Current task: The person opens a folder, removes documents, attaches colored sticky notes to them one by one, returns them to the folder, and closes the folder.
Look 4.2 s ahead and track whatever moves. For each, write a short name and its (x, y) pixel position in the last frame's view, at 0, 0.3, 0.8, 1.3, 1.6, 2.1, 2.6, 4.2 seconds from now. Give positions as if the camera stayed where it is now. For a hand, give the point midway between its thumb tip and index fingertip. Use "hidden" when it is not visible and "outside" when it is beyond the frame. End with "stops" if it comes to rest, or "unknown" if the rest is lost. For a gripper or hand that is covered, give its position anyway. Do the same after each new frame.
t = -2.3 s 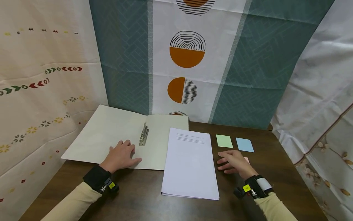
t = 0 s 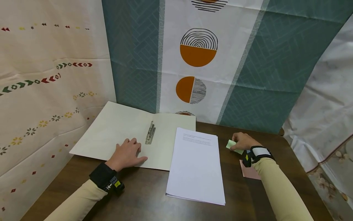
green sticky note: (233, 146) (233, 144) (240, 139) (235, 142) (220, 142) (201, 145) (199, 146) (207, 141)
left hand: (141, 156) (141, 156) (142, 151) (153, 146) (173, 145) (196, 146) (191, 144) (171, 135)
right hand: (231, 147) (230, 145) (235, 142) (230, 145) (215, 146) (197, 150) (198, 148) (214, 143)

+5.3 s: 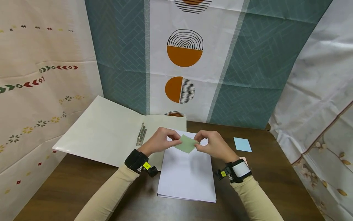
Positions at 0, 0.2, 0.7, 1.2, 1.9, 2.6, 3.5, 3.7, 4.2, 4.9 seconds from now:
green sticky note: (186, 144) (185, 140) (188, 138) (186, 139) (185, 133) (188, 138) (195, 137) (199, 138) (200, 139) (204, 141)
green sticky note: hidden hidden hidden hidden hidden hidden (179, 138) (174, 138) (163, 142) (145, 163)
left hand: (179, 143) (177, 138) (180, 137) (178, 140) (178, 141) (182, 146) (170, 139) (165, 139) (153, 143) (137, 161)
right hand: (194, 143) (198, 137) (193, 139) (190, 138) (188, 136) (186, 137) (197, 136) (201, 137) (203, 139) (206, 141)

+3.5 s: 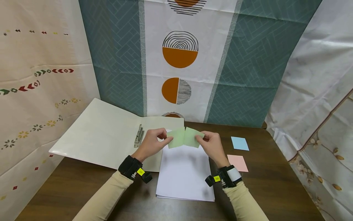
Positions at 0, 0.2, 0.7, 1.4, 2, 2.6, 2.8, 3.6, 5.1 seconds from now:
green sticky note: (192, 138) (196, 138) (197, 139) (201, 141) (203, 142) (206, 144) (206, 144) (203, 138) (191, 144)
green sticky note: (176, 138) (171, 138) (160, 143) (143, 164) (145, 178) (144, 186) (144, 187) (143, 190) (143, 190)
left hand: (167, 140) (162, 140) (150, 144) (134, 163) (139, 173) (141, 180) (143, 179) (155, 162) (181, 147)
right hand: (194, 136) (198, 137) (200, 139) (203, 141) (205, 142) (209, 144) (208, 144) (207, 142) (191, 150)

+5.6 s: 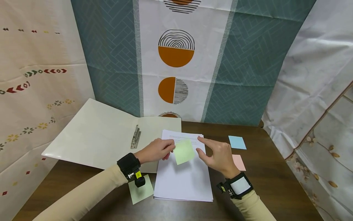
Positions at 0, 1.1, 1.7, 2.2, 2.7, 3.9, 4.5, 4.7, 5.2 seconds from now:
green sticky note: (184, 152) (184, 161) (183, 172) (182, 175) (182, 176) (178, 175) (180, 175) (177, 176) (182, 176)
left hand: (172, 151) (173, 155) (173, 162) (172, 166) (172, 167) (172, 164) stops
right hand: (196, 144) (190, 156) (191, 166) (189, 170) (188, 171) (180, 172) (183, 172) (178, 177) (191, 175)

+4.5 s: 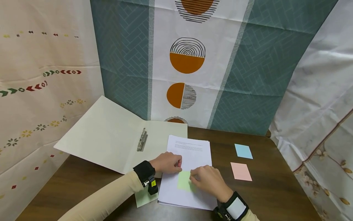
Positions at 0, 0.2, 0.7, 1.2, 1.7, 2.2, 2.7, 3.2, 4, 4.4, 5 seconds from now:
pink sticky note: (241, 171) (241, 171) (241, 171) (241, 171) (241, 171) (241, 171) (239, 171) (240, 171) (240, 158) (232, 158) (222, 153)
left hand: (178, 169) (178, 169) (178, 169) (178, 169) (178, 170) (178, 170) (178, 169) (178, 170) (179, 168) (178, 163) (177, 157)
right hand: (189, 177) (184, 182) (196, 181) (209, 175) (226, 172) (237, 170) (238, 173) (241, 174) (237, 158) (229, 157) (224, 152)

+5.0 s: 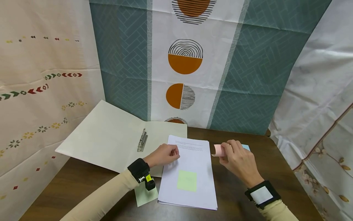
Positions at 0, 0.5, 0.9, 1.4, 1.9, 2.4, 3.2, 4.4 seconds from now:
pink sticky note: (219, 150) (207, 155) (195, 157) (196, 151) (191, 141) (192, 141) (196, 150) (188, 159)
left hand: (177, 157) (185, 156) (191, 156) (187, 153) (181, 149) (182, 150) (184, 157) (181, 162)
right hand: (223, 151) (210, 155) (199, 156) (198, 151) (204, 146) (202, 147) (200, 153) (193, 157)

